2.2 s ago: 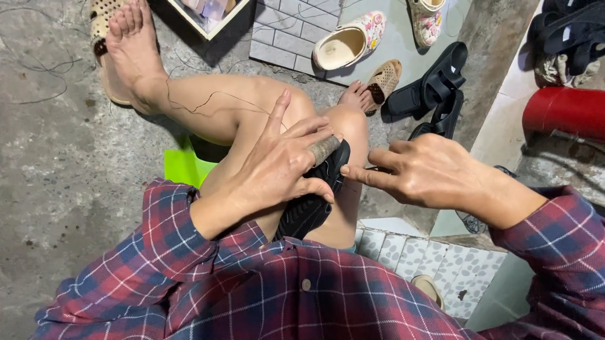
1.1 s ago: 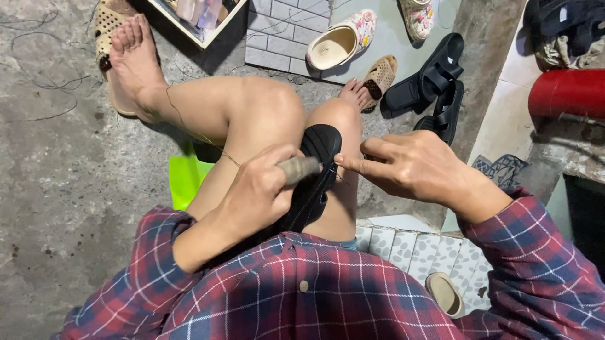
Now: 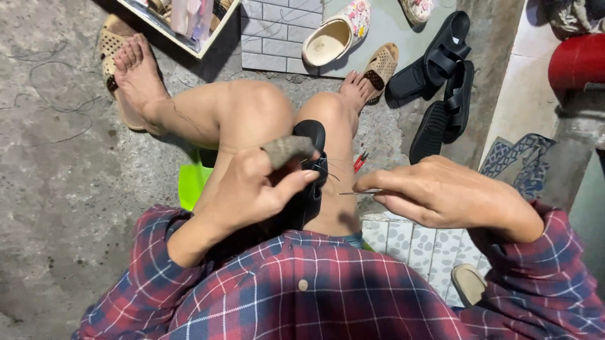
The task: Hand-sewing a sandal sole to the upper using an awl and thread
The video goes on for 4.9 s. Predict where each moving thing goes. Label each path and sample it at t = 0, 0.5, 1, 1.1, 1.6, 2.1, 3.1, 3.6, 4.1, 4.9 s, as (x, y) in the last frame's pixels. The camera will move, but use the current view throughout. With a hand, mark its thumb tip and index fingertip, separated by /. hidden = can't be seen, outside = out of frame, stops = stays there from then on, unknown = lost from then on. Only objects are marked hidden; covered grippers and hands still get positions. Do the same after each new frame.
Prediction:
wooden-handled awl: (371, 193) (356, 168) (348, 166) (346, 166) (360, 167) (375, 169) (385, 157) (401, 142) (343, 162) (345, 167)
long dark sewing thread: (329, 173) (237, 142) (230, 139) (230, 139) (319, 159) (354, 162) (344, 132) (288, 134) (314, 147) (312, 157)
left hand: (311, 181)/(315, 155) (314, 176)/(298, 185) (301, 172)/(277, 183) (303, 172)/(279, 183) (307, 167)/(288, 149) (320, 160)/(324, 172) outside/(356, 32) outside/(255, 25) (314, 165)/(324, 100) (327, 185)/(322, 129)
right hand: (385, 199)/(362, 187) (365, 175)/(360, 172) (355, 171)/(361, 179) (352, 169)/(358, 177) (465, 147)/(458, 139) (360, 183)/(366, 164) (365, 173)/(365, 172) (381, 161)/(377, 137) (363, 184)/(341, 158) (361, 183)/(347, 168)

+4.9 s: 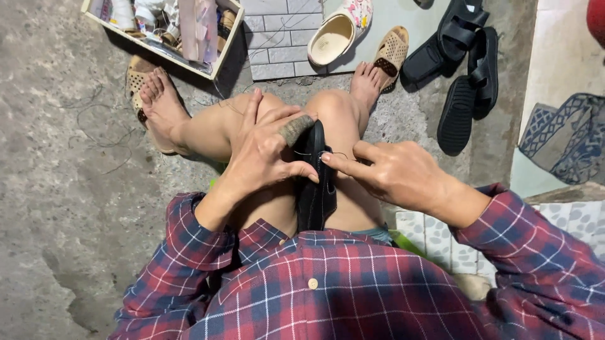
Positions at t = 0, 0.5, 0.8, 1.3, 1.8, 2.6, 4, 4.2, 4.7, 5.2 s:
wooden-handled awl: (327, 158) (320, 157) (323, 152) (318, 148) (319, 147) (340, 145) (333, 160) (331, 153) (334, 162) (332, 151)
long dark sewing thread: (301, 154) (298, 154) (297, 158) (300, 146) (299, 144) (305, 150) (319, 142) (318, 140) (319, 141) (313, 137)
left hand: (319, 179)/(306, 127) (313, 172)/(284, 152) (277, 173)/(271, 174) (289, 147)/(294, 142) (285, 138)/(294, 130) (295, 159)/(292, 137) (319, 149)/(297, 159) (310, 143)/(305, 146) (300, 133)/(294, 136) (296, 133)/(290, 135)
right hand: (345, 171)/(329, 159) (337, 170)/(319, 159) (339, 163)/(320, 155) (336, 158)/(318, 154) (338, 155)/(317, 150) (375, 158)/(344, 143) (341, 165)/(331, 163) (337, 157)/(329, 155) (341, 166)/(334, 165) (338, 157)/(330, 155)

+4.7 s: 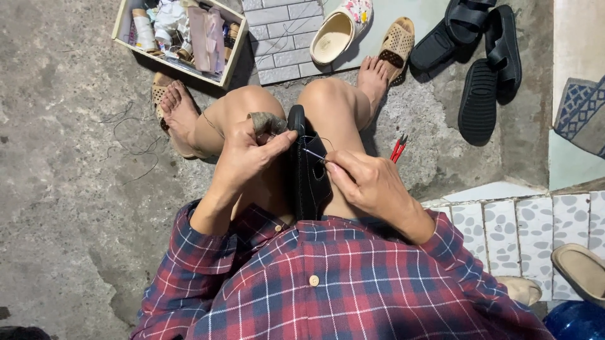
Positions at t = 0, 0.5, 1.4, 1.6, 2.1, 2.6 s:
wooden-handled awl: (324, 160) (322, 149) (350, 166) (329, 158) (330, 150) (336, 160)
long dark sewing thread: (308, 140) (304, 137) (303, 139) (295, 141) stops
left hand: (290, 134)/(285, 137) (287, 134)/(282, 136) (287, 137)/(279, 132) (277, 154)/(253, 164) (256, 149)/(261, 153) (243, 60)/(259, 76)
right hand: (331, 163)/(325, 163) (327, 155)/(321, 154) (320, 155)/(327, 141) (309, 149)/(306, 140) (313, 145)/(307, 143) (319, 161)/(313, 159)

